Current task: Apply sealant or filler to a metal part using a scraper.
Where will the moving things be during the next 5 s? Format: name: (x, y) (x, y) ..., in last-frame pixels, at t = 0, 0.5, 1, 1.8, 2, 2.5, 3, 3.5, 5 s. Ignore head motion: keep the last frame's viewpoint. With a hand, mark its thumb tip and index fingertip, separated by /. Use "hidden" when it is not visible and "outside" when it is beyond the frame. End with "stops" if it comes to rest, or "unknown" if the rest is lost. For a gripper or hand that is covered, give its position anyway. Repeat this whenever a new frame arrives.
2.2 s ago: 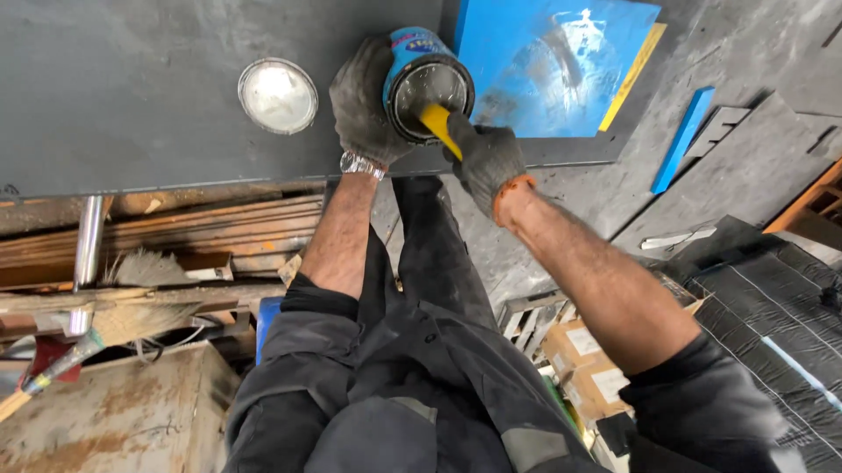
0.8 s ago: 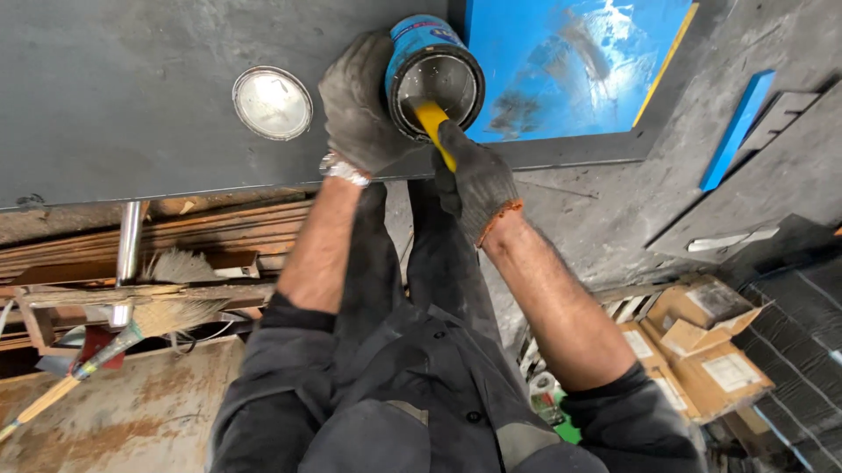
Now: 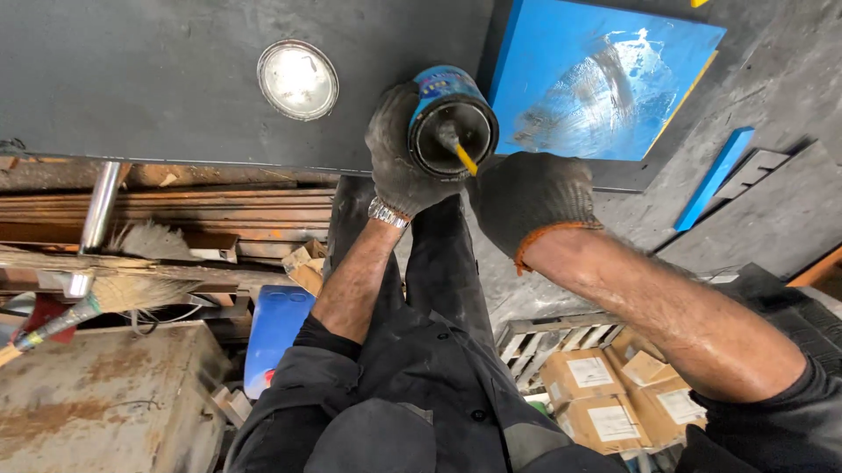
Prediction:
blue filler can: (451, 122) (433, 121) (440, 116) (443, 118) (445, 116) (443, 112) (443, 109) (438, 107) (447, 115)
yellow scraper strip: (460, 152) (452, 138) (465, 118) (468, 124) (470, 124) (469, 125) (467, 127) (444, 134) (457, 124)
left hand: (477, 170)/(419, 95) (438, 158)/(387, 71) (443, 157)/(429, 68) (445, 156)/(436, 73) (447, 158)/(434, 69) (447, 157)/(432, 67) (449, 154)/(432, 66) (447, 150)/(420, 58) (444, 139)/(430, 66)
right hand: (479, 184)/(499, 197) (478, 205)/(492, 192) (466, 131)/(507, 159) (475, 142)/(491, 167) (477, 144)/(492, 169) (474, 146)/(490, 167) (469, 148)/(493, 152) (453, 168)/(473, 176) (495, 145)/(522, 125)

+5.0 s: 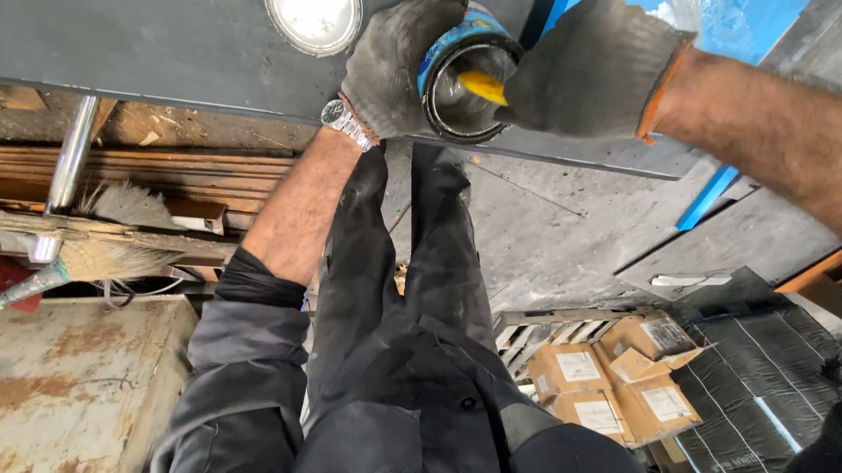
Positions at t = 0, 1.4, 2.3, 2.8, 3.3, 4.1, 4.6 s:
blue filler can: (470, 76) (466, 83) (460, 85) (454, 84) (447, 78) (490, 59) (480, 39)
yellow scraper strip: (482, 87) (465, 87) (495, 82) (494, 80) (488, 69) hidden hidden
left hand: (463, 105)/(456, 15) (471, 117)/(455, 23) (459, 93)/(445, 34) (459, 102)/(445, 47) (451, 113)/(438, 58) (411, 185)/(399, 139) (419, 195)/(408, 152)
right hand: (522, 114)/(554, 94) (499, 109)/(513, 119) (503, 97)/(517, 71) (504, 92)/(508, 60) (500, 82)/(491, 76) unknown

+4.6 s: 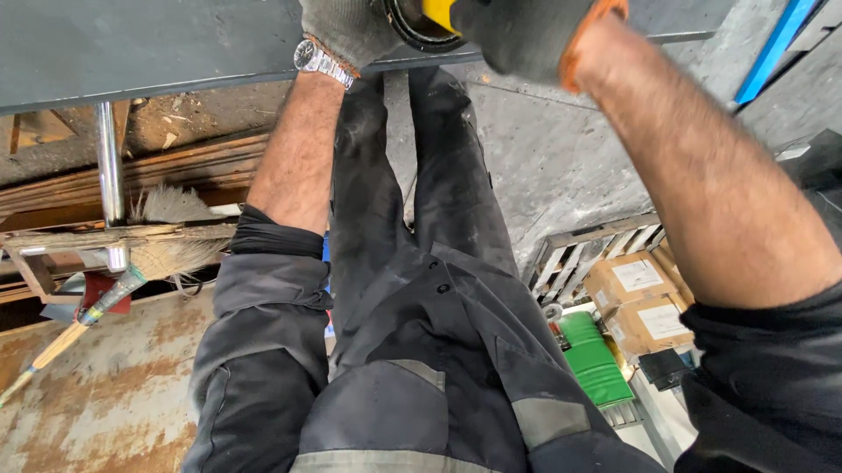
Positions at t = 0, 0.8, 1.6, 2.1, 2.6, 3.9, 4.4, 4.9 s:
blue filler can: (424, 24) (435, 54) (457, 52) (452, 66) (459, 76) (425, 64) (423, 60) (416, 61)
yellow scraper strip: hidden (456, 41) (476, 50) (484, 89) (480, 98) (460, 85) (476, 94) (489, 97)
left hand: (403, 196)/(377, 158) (429, 108)/(406, 52) (448, 68)/outside (449, 83)/outside (467, 122)/(438, 20) (442, 103)/(394, 43) (447, 98)/(386, 26) (444, 98)/(381, 26)

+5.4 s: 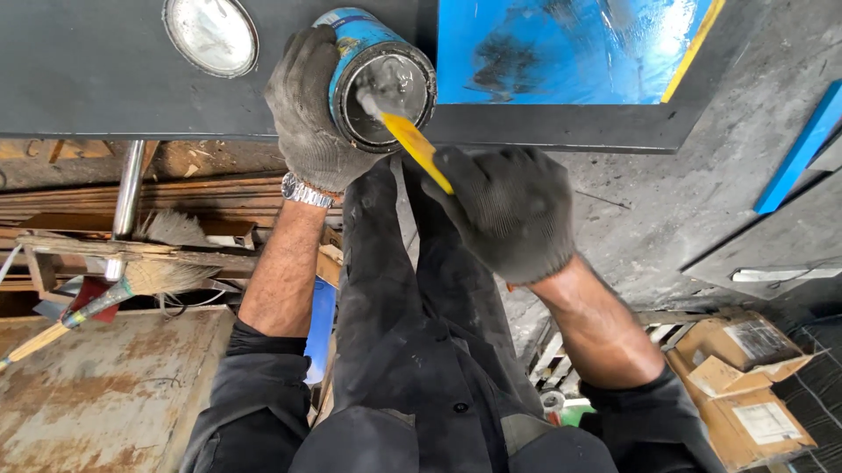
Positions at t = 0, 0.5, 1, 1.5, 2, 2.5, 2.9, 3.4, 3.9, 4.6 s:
blue filler can: (376, 81) (380, 84) (382, 88) (390, 95) (387, 82) (384, 89) (348, 83) (291, 49) (299, 50) (299, 50)
yellow scraper strip: (409, 141) (422, 138) (434, 133) (423, 135) (441, 128) (514, 141) (574, 91) (560, 79) (569, 78) (574, 99)
left hand: (403, 118)/(334, 43) (398, 122)/(345, 51) (401, 120)/(362, 61) (401, 125)/(373, 71) (409, 124)/(354, 49) (404, 125)/(349, 42) (386, 118)/(290, 40) (355, 111)/(249, 50) (361, 165)/(300, 151) (580, 115)/(593, 125)
right hand: (428, 185)/(446, 153) (447, 177)/(459, 145) (464, 148)/(470, 140) (468, 137)/(458, 145) (500, 144)/(485, 156) (574, 175)/(566, 201) (609, 135)/(609, 124) (563, 140)/(590, 118) (571, 138)/(599, 116) (667, 136)/(652, 139)

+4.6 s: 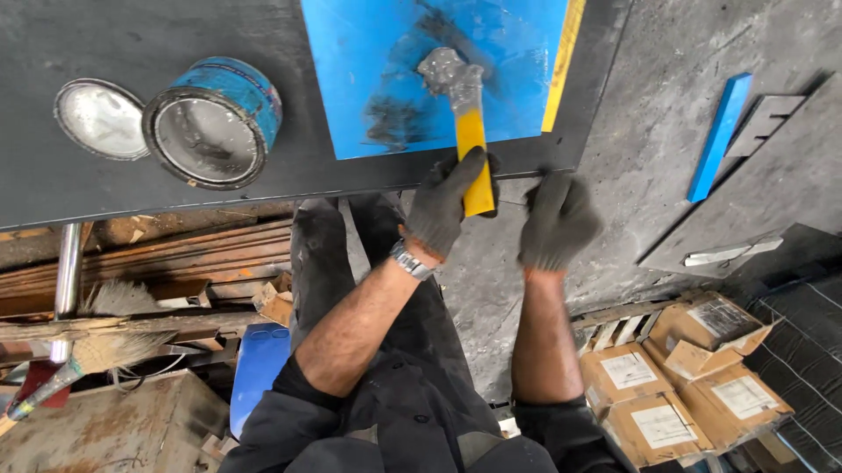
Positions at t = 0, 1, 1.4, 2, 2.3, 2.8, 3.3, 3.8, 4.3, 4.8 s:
yellow scraper strip: (471, 141) (462, 147) (461, 141) (448, 151) (438, 154) (432, 156) stops
yellow scraper strip: (563, 64) (563, 64) (587, 61) (483, 120) (475, 109) (473, 124) (480, 107) (474, 131) (475, 128) (475, 116)
left hand: (477, 154)/(493, 160) (466, 175)/(479, 181) (462, 170)/(480, 182) (452, 170)/(470, 187) (442, 177)/(457, 197) (438, 181)/(449, 203) (439, 192)/(446, 210) (437, 191)/(438, 207) (436, 191)/(441, 210) (433, 186)/(438, 207)
right hand: (550, 165)/(542, 168) (539, 130)/(580, 85) (571, 89)/(623, 61) (508, 140)/(521, 126) (502, 124)/(524, 117) (498, 139)/(516, 138) (499, 132)/(517, 128) (497, 144)/(509, 144) (492, 155)/(504, 150) (494, 141)/(508, 136)

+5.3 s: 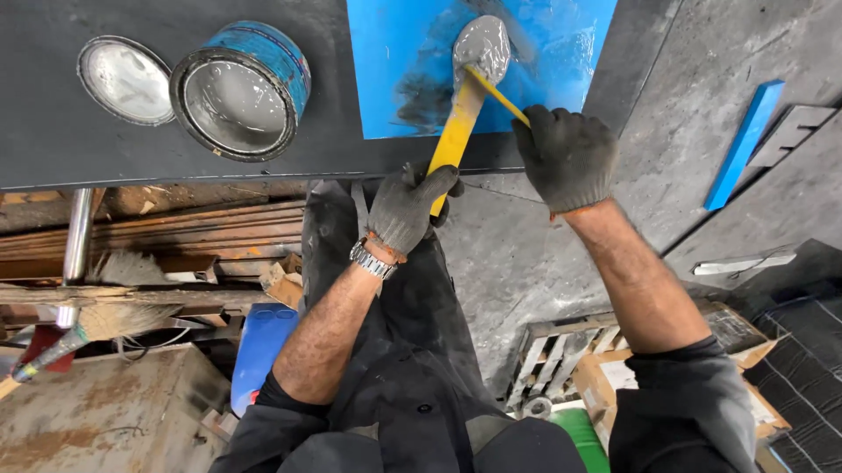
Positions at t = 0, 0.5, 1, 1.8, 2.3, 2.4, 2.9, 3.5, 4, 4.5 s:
yellow scraper strip: (454, 139) (450, 148) (433, 148) (436, 145) (436, 147) (437, 143) (437, 143) (439, 144) (434, 140) (436, 147)
yellow scraper strip: (500, 97) (497, 128) (483, 134) (489, 123) (509, 113) (519, 108) (477, 138) (499, 113) (485, 133) (520, 114)
left hand: (455, 171)/(458, 193) (447, 170)/(451, 191) (412, 158)/(422, 184) (441, 186)/(422, 170) (436, 184)/(413, 153) (434, 183)/(415, 162) (419, 152)/(436, 171) (418, 151)/(447, 166) (407, 147)/(429, 180) (406, 149)/(424, 186)
right hand: (513, 128)/(530, 129) (514, 146)/(528, 143) (501, 155)/(511, 143) (508, 148)/(525, 148) (519, 143)/(536, 141) (526, 142)/(541, 140) (495, 160)/(506, 149) (505, 145)/(518, 140) (500, 155)/(514, 143) (523, 142)/(532, 136)

